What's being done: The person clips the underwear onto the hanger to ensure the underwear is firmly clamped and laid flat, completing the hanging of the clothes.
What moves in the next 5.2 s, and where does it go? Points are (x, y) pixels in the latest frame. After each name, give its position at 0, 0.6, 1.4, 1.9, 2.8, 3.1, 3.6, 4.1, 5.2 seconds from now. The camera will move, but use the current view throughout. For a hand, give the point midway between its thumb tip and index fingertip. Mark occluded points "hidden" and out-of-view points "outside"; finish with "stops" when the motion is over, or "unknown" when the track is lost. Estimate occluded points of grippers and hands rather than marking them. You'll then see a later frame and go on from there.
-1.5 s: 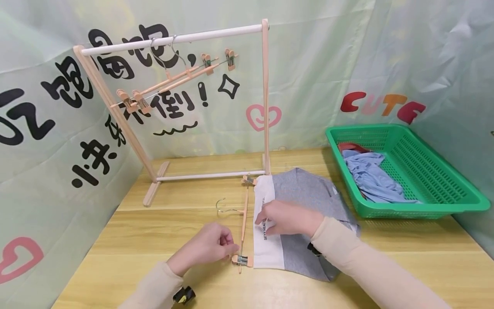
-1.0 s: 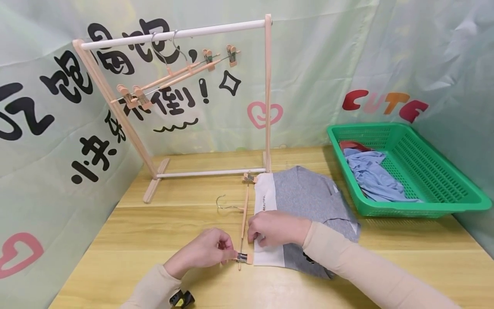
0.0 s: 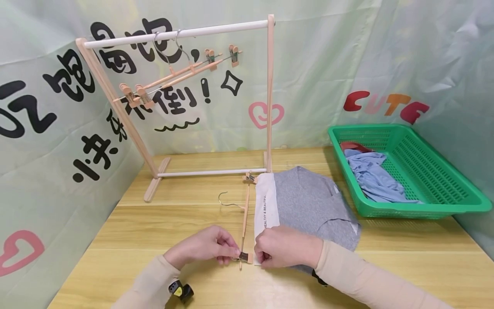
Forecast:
gray underwear with white waistband: (304, 216) (304, 216) (304, 216) (304, 216) (304, 216) (304, 215) (300, 230) (296, 224) (297, 225)
left hand: (242, 257) (239, 260) (238, 256) (241, 256) (246, 257) (247, 257) (241, 250) (242, 182) (242, 177)
right hand: (269, 266) (267, 266) (269, 266) (269, 265) (271, 264) (267, 264) (268, 218) (263, 180) (261, 178)

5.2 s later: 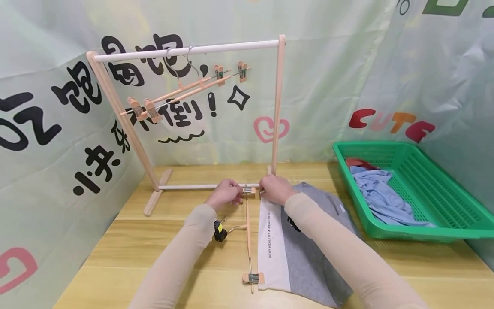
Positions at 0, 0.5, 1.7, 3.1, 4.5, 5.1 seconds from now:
left hand: (246, 192) (247, 190) (249, 191) (256, 187) (250, 201) (258, 253)
right hand: (265, 194) (265, 186) (266, 181) (266, 179) (292, 207) (292, 207)

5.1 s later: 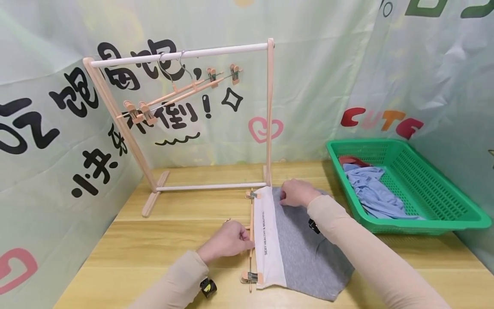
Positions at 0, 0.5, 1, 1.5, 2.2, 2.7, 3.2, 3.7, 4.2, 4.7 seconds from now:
gray underwear with white waistband: (301, 242) (299, 242) (298, 242) (297, 244) (274, 232) (260, 226) (242, 213) (225, 203) (212, 191) (207, 184)
wooden clip hanger: (252, 232) (250, 228) (248, 224) (246, 222) (236, 194) (228, 185) (216, 173) (208, 159) (203, 147) (198, 137)
left hand: (254, 250) (256, 244) (252, 239) (250, 237) (232, 208) (221, 201) (207, 187) (197, 171) (191, 156) (187, 144)
right hand: (287, 205) (287, 205) (286, 205) (285, 205) (280, 178) (276, 158) (275, 145) (273, 129) (270, 117) (269, 119)

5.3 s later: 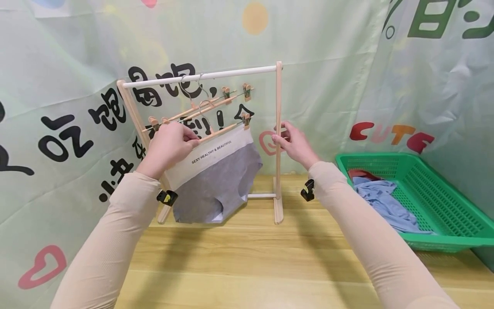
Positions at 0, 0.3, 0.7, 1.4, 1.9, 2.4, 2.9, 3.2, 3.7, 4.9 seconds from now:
gray underwear with white waistband: (216, 177) (218, 171) (219, 161) (227, 149) (232, 149) (239, 150) (244, 148) (245, 150) (246, 144) (247, 144)
wooden clip hanger: (213, 136) (215, 128) (218, 117) (227, 99) (237, 104) (244, 105) stops
left hand: (202, 142) (204, 133) (206, 120) (215, 103) (225, 109) (233, 109) (241, 110) (240, 110) (241, 112) (266, 192)
right hand: (278, 133) (278, 134) (278, 134) (278, 134) (278, 134) (278, 134) (278, 134) (278, 135) (283, 138) (343, 172)

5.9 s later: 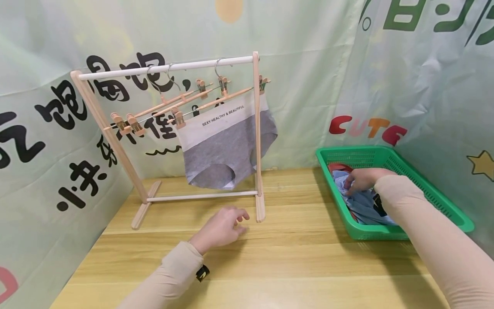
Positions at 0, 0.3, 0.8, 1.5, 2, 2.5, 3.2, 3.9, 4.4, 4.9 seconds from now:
light blue underwear: (363, 203) (364, 204) (364, 204) (366, 201) (365, 199) (364, 206) (365, 202) (362, 187) (354, 164) (318, 159)
left hand: (251, 227) (250, 232) (246, 241) (245, 241) (246, 241) (245, 241) (246, 242) (247, 242) (248, 241) (248, 223)
right hand: (352, 194) (355, 198) (358, 199) (361, 183) (366, 178) (362, 199) (373, 189) (377, 158) (375, 131) (342, 119)

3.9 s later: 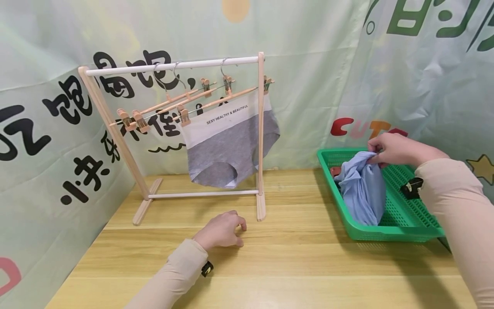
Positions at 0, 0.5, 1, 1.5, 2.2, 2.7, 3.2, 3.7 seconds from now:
light blue underwear: (363, 188) (356, 164) (322, 157) (269, 208) (269, 221) (269, 220) (268, 219) (265, 220)
left hand: (247, 240) (248, 239) (248, 222) (242, 213) (246, 219) (247, 219) (230, 214) (223, 211)
right hand: (378, 160) (377, 134) (344, 120) (279, 177) (278, 233) (283, 246) (310, 220) (296, 223)

